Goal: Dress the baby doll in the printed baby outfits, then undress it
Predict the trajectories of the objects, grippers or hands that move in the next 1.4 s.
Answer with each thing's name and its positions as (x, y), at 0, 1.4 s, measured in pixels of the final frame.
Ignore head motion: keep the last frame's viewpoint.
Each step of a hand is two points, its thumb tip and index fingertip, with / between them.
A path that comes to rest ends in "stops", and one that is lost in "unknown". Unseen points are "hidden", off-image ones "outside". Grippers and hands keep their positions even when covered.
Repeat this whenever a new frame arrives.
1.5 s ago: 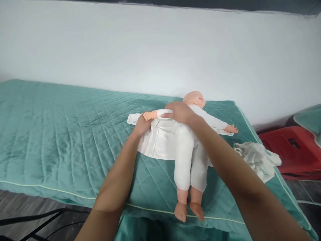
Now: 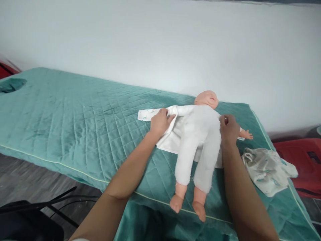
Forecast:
baby doll with white cloth body: (201, 131) (193, 128)
white printed baby shirt: (172, 136) (183, 120)
left hand: (173, 115)/(168, 115) (200, 135)/(200, 131)
right hand: (224, 115)/(222, 115) (206, 119)/(205, 112)

